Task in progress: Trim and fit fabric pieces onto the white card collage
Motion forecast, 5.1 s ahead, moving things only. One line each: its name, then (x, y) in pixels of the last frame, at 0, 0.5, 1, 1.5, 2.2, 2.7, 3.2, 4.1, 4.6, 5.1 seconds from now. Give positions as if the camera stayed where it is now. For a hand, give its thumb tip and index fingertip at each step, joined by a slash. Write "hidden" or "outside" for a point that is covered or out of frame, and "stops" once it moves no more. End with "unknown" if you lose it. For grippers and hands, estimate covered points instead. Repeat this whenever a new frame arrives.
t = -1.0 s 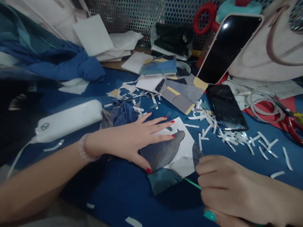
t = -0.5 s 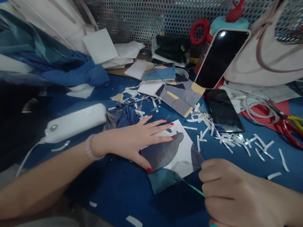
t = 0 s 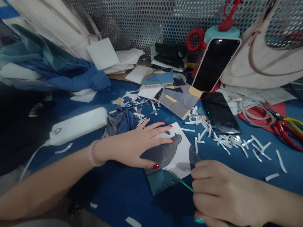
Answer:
long green craft tool: (190, 189) (191, 192) (188, 195) (229, 210) (215, 222) (220, 225) outside (196, 223) (209, 222) (224, 220)
left hand: (156, 167)/(172, 143) (157, 175)/(175, 142) (157, 173)/(175, 143) (146, 187)/(176, 144) (148, 189)/(175, 146) (149, 185)/(175, 145) unknown
right hand: (190, 210)/(211, 215) (189, 214)/(211, 217) (189, 223)/(206, 217) (205, 207)/(183, 191) (192, 225)/(187, 210) (196, 211)/(202, 225) (198, 216)/outside outside unknown

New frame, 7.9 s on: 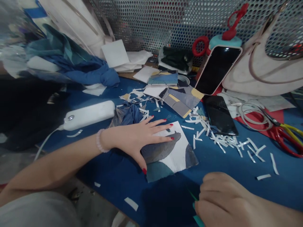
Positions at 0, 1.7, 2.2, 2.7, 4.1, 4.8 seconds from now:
white card with fabric collage: (168, 152) (168, 155) (168, 155) (171, 156) stops
long green craft tool: (196, 199) (227, 193) (240, 205) (255, 218) outside (249, 218)
left hand: (148, 171)/(174, 138) (149, 177)/(178, 142) (151, 175)/(177, 143) (165, 170)/(175, 143) (168, 162)/(174, 143) (167, 159)/(175, 142)
right hand: (202, 220)/outside (183, 178)/(204, 199) unknown

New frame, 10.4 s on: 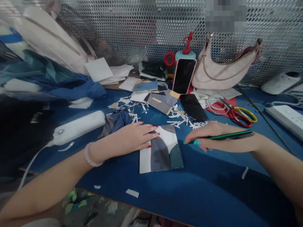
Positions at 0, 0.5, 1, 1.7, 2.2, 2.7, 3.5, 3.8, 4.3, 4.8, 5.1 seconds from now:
white card with fabric collage: (160, 149) (152, 151) (152, 151) (152, 151) (153, 148) stops
long green craft tool: (222, 137) (199, 169) (200, 175) (211, 176) (194, 164) (179, 153) (177, 154) (178, 151) (196, 167) (201, 168) (201, 161)
left hand: (151, 144)/(158, 135) (151, 158)/(164, 138) (152, 163)/(166, 142) (152, 162)/(166, 142) (156, 157)/(166, 137) (155, 157)/(166, 139) (152, 156)/(167, 141) (153, 157)/(167, 141) (168, 107)/(175, 93) (178, 105)/(185, 89) (160, 135)/(169, 125)
right hand: (192, 143)/(189, 150) (177, 161)/(180, 164) (181, 170)/(184, 172) (185, 167)/(190, 175) (180, 157)/(180, 165) (182, 158)/(179, 165) (180, 157)/(181, 169) (180, 154)/(188, 166) (185, 163)/(188, 169) (186, 161)/(190, 168) (186, 154)/(182, 163)

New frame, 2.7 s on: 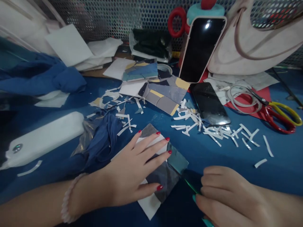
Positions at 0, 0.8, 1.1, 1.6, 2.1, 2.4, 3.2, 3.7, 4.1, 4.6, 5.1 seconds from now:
long green craft tool: (193, 189) (190, 186) (191, 185) (225, 222) (233, 226) (241, 225) (231, 212) (230, 210) (241, 220) (228, 214) (233, 212)
left hand: (156, 180)/(170, 154) (152, 180)/(172, 158) (153, 180)/(172, 158) (174, 106)/(186, 83) (191, 104)/(204, 77) (163, 151)/(176, 134) (162, 151)/(173, 141) stops
right hand: (203, 212)/(194, 208) (199, 208)/(196, 212) (198, 200)/(211, 219) (205, 210)/(209, 221) (206, 208)/(213, 220) (217, 223)/(199, 208) (198, 195)/(207, 208) (200, 191)/(218, 206) (206, 200)/(228, 209) (195, 191)/(197, 204) (198, 189)/(214, 206)

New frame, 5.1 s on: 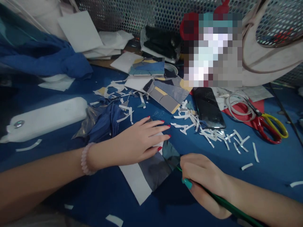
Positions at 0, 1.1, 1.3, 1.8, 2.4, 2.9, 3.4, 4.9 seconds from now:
long green craft tool: (217, 199) (245, 219) (249, 223) (224, 205) (234, 214) (234, 224) (217, 206) (220, 206)
right hand: (189, 179)/(202, 193) (197, 195)/(213, 197) (201, 198)/(221, 204) (189, 180)/(196, 193) (198, 194)/(214, 199) (207, 207)/(223, 219) (188, 182)/(193, 197) (194, 179)/(200, 193)

